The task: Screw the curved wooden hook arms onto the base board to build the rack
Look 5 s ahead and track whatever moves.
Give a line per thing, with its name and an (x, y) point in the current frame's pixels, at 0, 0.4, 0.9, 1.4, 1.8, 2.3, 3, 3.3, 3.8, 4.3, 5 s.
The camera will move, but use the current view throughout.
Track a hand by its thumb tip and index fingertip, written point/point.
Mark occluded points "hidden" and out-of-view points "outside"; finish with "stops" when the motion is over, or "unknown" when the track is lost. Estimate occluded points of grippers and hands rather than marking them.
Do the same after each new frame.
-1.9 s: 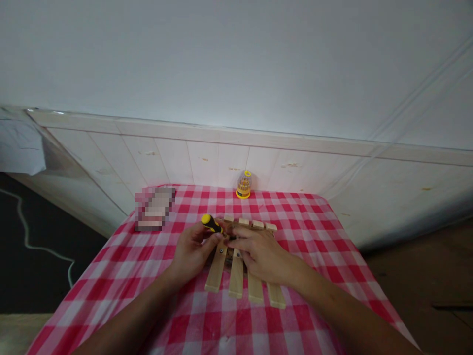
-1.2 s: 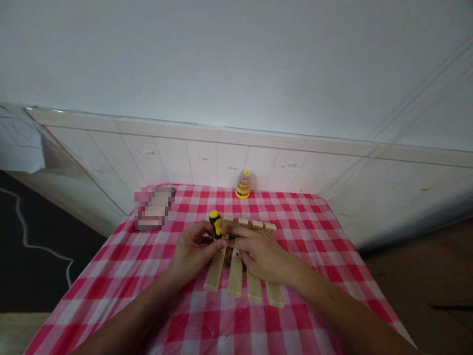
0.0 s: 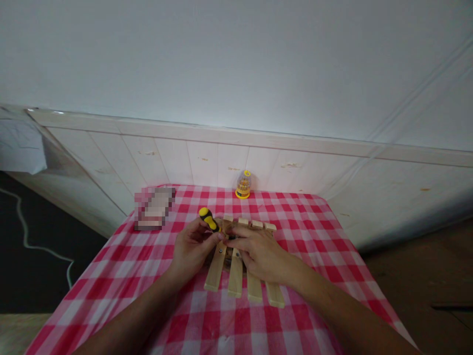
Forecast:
yellow and black screwdriver: (211, 223) (210, 223) (220, 226) (209, 216) (215, 224) (220, 234) (211, 220) (214, 221) (216, 225) (215, 222) (212, 230)
left hand: (226, 233)/(217, 229) (227, 230)/(218, 226) (227, 233)/(227, 228) (218, 226)/(213, 208) (222, 236)/(212, 207) (220, 244)/(221, 222) (216, 230)/(205, 209) (220, 228)/(208, 211) (220, 231)/(213, 215) (218, 231)/(210, 213) (218, 236)/(210, 215)

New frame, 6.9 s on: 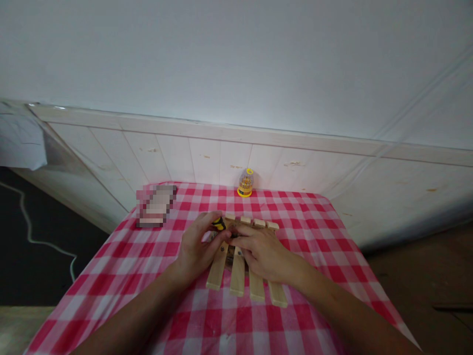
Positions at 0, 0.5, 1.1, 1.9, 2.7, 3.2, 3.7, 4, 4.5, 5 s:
left hand: (223, 231)/(219, 214) (219, 231)/(217, 211) (223, 235)/(212, 208) (224, 240)/(221, 217) (222, 227)/(211, 205) (224, 228)/(214, 208) (222, 230)/(217, 207) (222, 230)/(211, 205) (222, 233)/(208, 205) (227, 238)/(215, 211)

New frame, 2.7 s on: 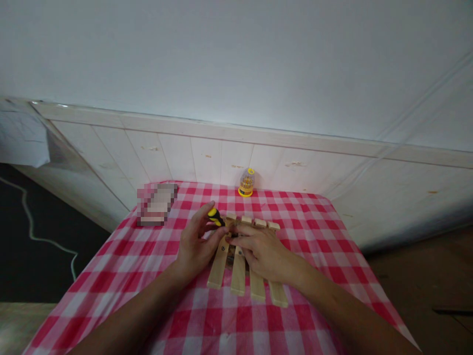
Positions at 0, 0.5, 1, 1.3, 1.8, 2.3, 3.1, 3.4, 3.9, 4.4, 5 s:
left hand: (223, 227)/(213, 204) (225, 228)/(215, 208) (223, 229)/(218, 206) (223, 230)/(212, 204) (223, 233)/(209, 204) (228, 237)/(216, 211) (224, 237)/(217, 209) (222, 232)/(209, 205) stops

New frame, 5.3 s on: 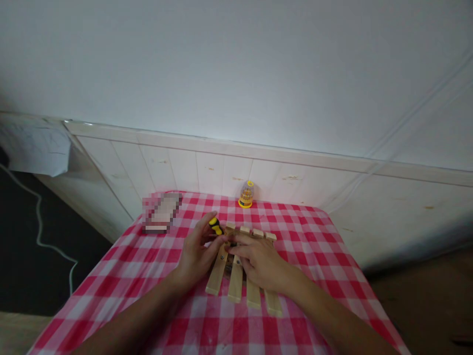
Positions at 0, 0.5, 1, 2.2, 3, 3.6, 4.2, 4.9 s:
yellow and black screwdriver: (217, 228) (232, 214) (215, 232) (221, 235) (214, 224) (217, 230) (220, 229) (215, 229)
left hand: (223, 236)/(217, 214) (237, 224)/(234, 196) (222, 239)/(212, 214) (230, 245)/(222, 221) (222, 231)/(207, 204) (227, 236)/(213, 217) (224, 237)/(219, 215) (223, 239)/(210, 212)

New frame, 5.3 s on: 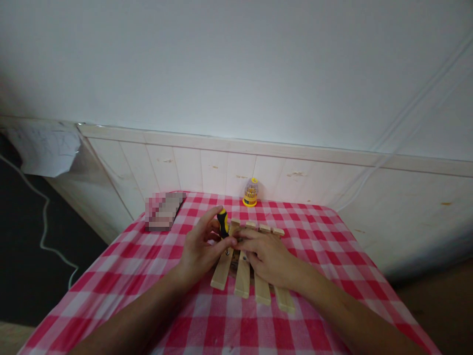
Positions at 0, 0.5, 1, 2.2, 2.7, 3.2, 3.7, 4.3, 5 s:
yellow and black screwdriver: (223, 225) (229, 226) (220, 219) (223, 222) (216, 217) (223, 226) (227, 227) (227, 224) (224, 218)
left hand: (234, 238)/(222, 209) (232, 238)/(228, 209) (227, 229)/(215, 199) (229, 230)/(220, 209) (227, 229)/(211, 202) (233, 238)/(221, 209) (235, 239)/(228, 211) (231, 235)/(224, 204) (230, 229)/(219, 202)

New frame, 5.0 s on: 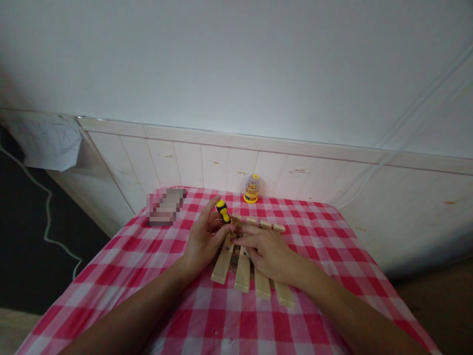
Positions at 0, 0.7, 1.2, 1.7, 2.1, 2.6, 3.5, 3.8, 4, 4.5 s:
yellow and black screwdriver: (225, 214) (225, 216) (220, 218) (227, 223) (226, 221) (218, 213) (219, 217) (221, 222) (220, 221) (225, 219)
left hand: (231, 225)/(220, 198) (229, 225)/(221, 196) (227, 229)/(219, 198) (236, 236)/(227, 211) (230, 234)/(228, 202) (226, 221)/(217, 204) (229, 222)/(222, 218) (231, 225)/(223, 222) (231, 224)/(224, 222) (233, 228)/(230, 223)

